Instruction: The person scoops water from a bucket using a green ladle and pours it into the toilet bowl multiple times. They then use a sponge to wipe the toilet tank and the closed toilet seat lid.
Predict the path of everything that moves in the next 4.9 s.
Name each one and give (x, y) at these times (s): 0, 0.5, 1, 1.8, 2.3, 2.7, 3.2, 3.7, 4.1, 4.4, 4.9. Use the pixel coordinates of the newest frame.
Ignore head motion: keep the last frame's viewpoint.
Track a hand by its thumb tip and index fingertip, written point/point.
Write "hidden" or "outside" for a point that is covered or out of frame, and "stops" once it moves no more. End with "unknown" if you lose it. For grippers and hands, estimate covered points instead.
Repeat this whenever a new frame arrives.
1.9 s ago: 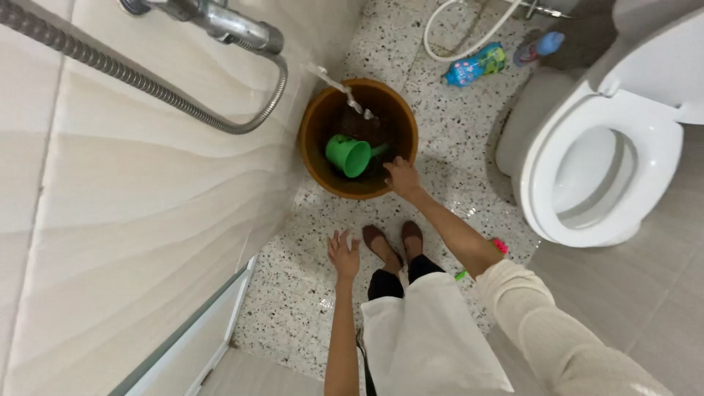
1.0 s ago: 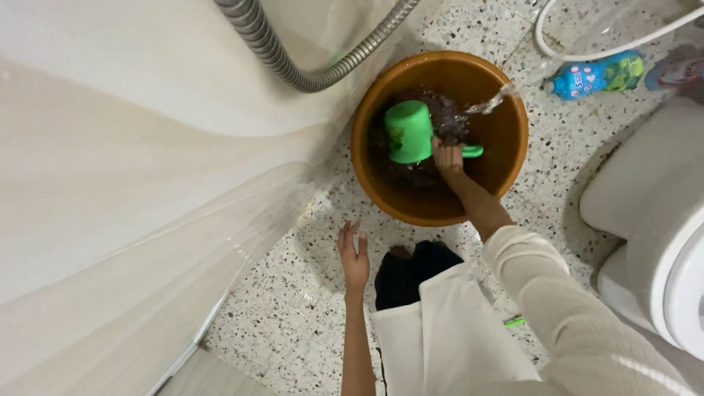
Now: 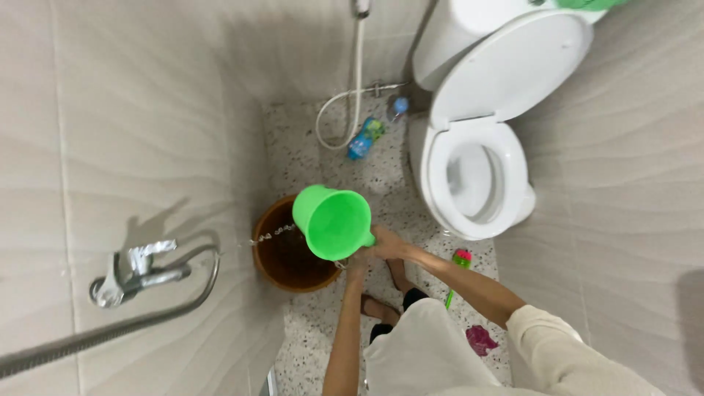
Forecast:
green plastic ladle: (333, 221) (548, 65) (638, 45) (672, 154) (624, 186) (554, 166) (460, 223) (295, 266) (273, 220) (279, 235) (251, 251)
left hand: (360, 245)/(363, 251) (510, 143)/(500, 144) (501, 138)/(497, 132) (546, 127)/(539, 137) (520, 141)/(510, 147) (521, 147)/(512, 145) (391, 205)/(387, 206) (280, 311)/(276, 308) (260, 312)/(256, 308) (259, 311)/(255, 307) (297, 305)/(297, 302)
right hand: (356, 253)/(353, 243) (518, 129)/(524, 122) (596, 104)/(582, 112) (612, 177)/(610, 187) (571, 207)/(581, 215) (539, 216)/(547, 211) (443, 260)/(443, 250) (326, 294)/(315, 271) (294, 241)/(290, 234) (301, 254)/(301, 252) (276, 274)/(281, 265)

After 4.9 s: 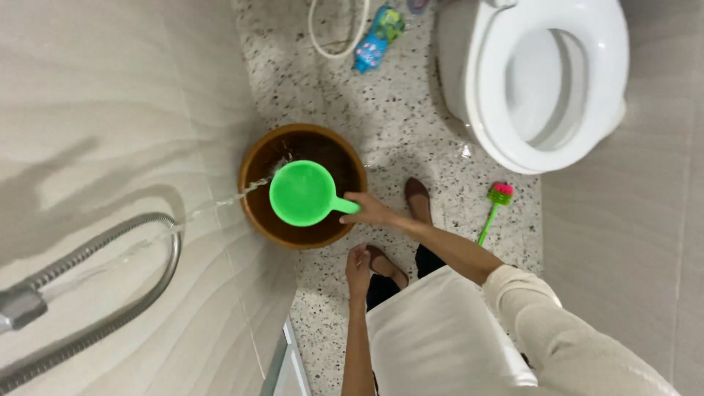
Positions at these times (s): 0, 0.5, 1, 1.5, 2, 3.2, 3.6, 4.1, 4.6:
green plastic ladle: (305, 194) (404, 175) (447, 153) (532, 184) (668, 202) outside outside outside outside
white toilet seat ring: (550, 84) (550, 84) (550, 84) (550, 84) (550, 84) (569, 166) (580, 173) (664, 70) outside
left hand: (365, 251)/(364, 246) (420, 197)/(410, 193) (448, 181)/(464, 179) (506, 179)/(510, 176) (546, 210)/(539, 211) (570, 244)/(509, 242) (573, 241)/(517, 229) (663, 63)/(630, 67) outside
right hand: (339, 220)/(344, 209) (429, 226)/(439, 207) (459, 208)/(470, 196) (529, 238)/(537, 226) (645, 271)/(661, 279) (678, 351)/(678, 362) outside outside outside

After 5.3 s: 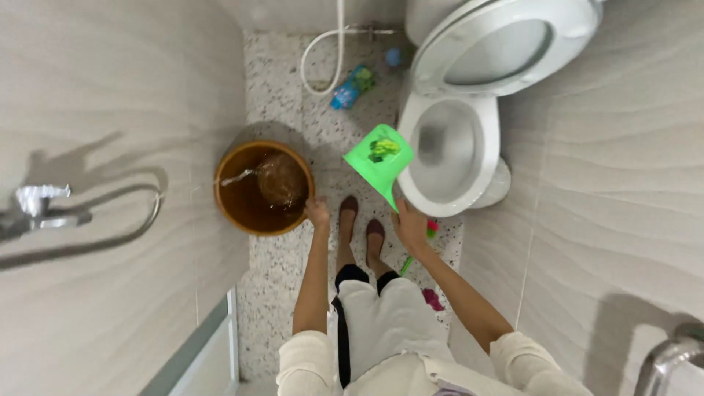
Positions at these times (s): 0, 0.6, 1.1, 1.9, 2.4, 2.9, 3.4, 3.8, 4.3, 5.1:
green plastic ladle: (380, 158) (226, 179) (241, 164) (237, 199) (305, 158) (370, 210) (443, 222) (432, 138) (395, 181) (323, 98)
left hand: (318, 194)/(320, 192) (249, 250)/(246, 250) (234, 254)/(235, 253) (299, 222)/(306, 222) (332, 182)/(337, 185) (339, 207)/(343, 208) (319, 224)/(316, 216) (285, 209)/(285, 204) (271, 202)/(273, 200) (337, 136)/(350, 141)
right hand: (393, 207)/(397, 197) (262, 191)/(244, 183) (252, 186)/(250, 171) (268, 230)/(268, 221) (316, 201)/(324, 187) (359, 244)/(369, 244) (419, 227)/(424, 234) (405, 160)/(424, 160) (380, 217)/(387, 213) (339, 150)/(347, 137)

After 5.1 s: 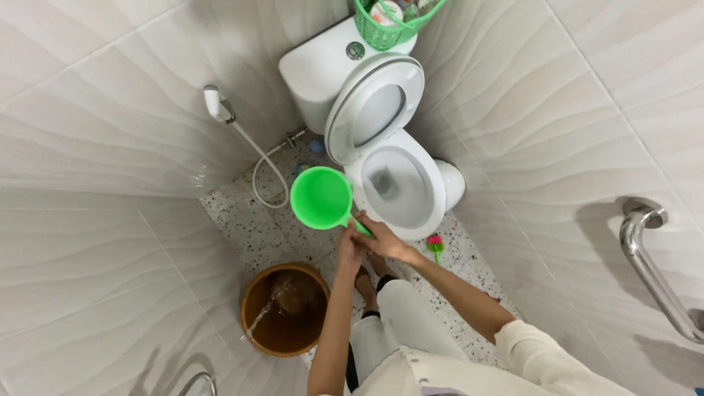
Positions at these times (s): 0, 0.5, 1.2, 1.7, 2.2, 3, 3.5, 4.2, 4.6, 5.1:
green plastic ladle: (323, 199) (247, 202) (231, 201) (232, 198) (233, 193) (241, 187) (240, 191) stops
left hand: (351, 218)/(362, 213) (270, 222)/(278, 218) (257, 216)/(265, 214) (259, 217)/(266, 213) (259, 215)/(268, 212) (266, 210)/(274, 210) (265, 215)/(274, 214) stops
right hand: (359, 227)/(359, 213) (339, 71)/(338, 59) (343, 89)/(347, 76) (344, 88)/(347, 71) (345, 92)/(349, 72) (343, 92)/(345, 74) (343, 88)/(343, 67) (339, 82)/(340, 60) stops

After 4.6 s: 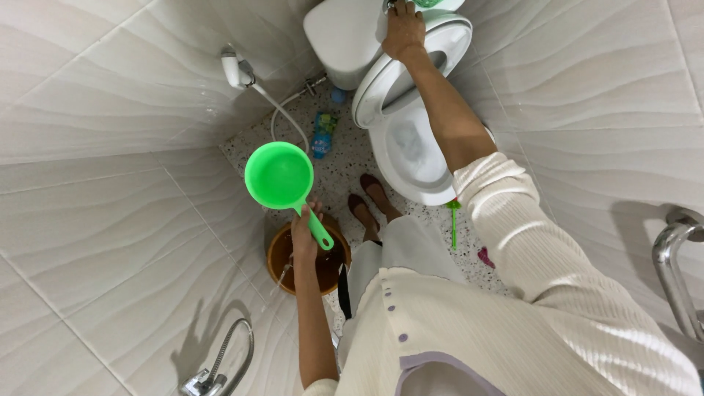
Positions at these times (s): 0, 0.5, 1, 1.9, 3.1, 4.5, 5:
green plastic ladle: (279, 176) (281, 179) (287, 157) (334, 203) (386, 255) (282, 260) (282, 260)
white toilet seat ring: (410, 74) (410, 74) (422, 87) (445, 186) hidden hidden hidden
white toilet lid: (408, 67) (408, 67) (421, 81) (453, 191) (445, 191) (384, 273) (384, 273)
left hand: (304, 205)/(312, 203) (306, 207)/(313, 204) (309, 188)/(318, 188) (348, 239)/(353, 234) (399, 276)/(403, 276) (322, 296)/(320, 290) (341, 333)/(338, 326)
right hand: (394, 39)/(395, 9) (390, 38)/(388, 10) (418, 51)/(424, 31) (464, 197)/(511, 193) (462, 214)/(477, 201) (396, 270)/(394, 261) (394, 292)/(392, 282)

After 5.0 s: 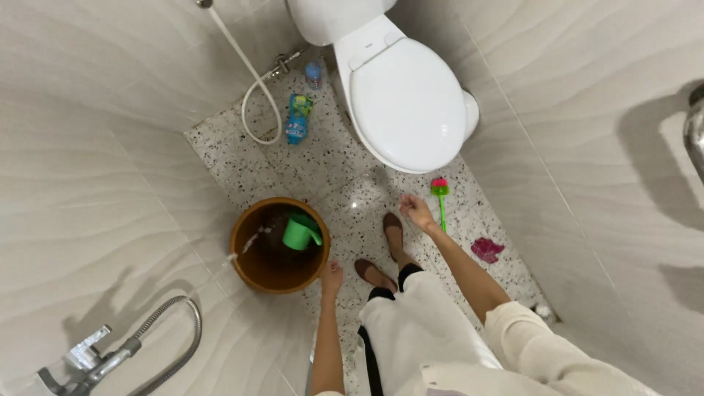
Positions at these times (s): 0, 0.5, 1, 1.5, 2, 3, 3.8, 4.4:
green and pink toilet brush: (441, 199) (441, 199) (441, 199) (441, 199) (446, 173) (383, 162) (298, 149) (300, 122)
blue and green cleaner bottle: (298, 119) (298, 119) (298, 119) (298, 119) (298, 119) (298, 119) (298, 119) (301, 71)
left hand: (340, 265)/(336, 259) (339, 283)/(336, 273) (344, 281)/(341, 271) (404, 190)/(404, 182) (397, 155)/(397, 148) (393, 180)/(400, 190) (292, 141)/(287, 143) (278, 103)/(277, 102)
right hand: (401, 207)/(398, 198) (411, 290)/(413, 279) (439, 308)/(443, 299) (439, 218)/(443, 211) (435, 199)/(442, 188) (390, 180)/(384, 176) (341, 102)/(329, 94) (304, 78)/(291, 78)

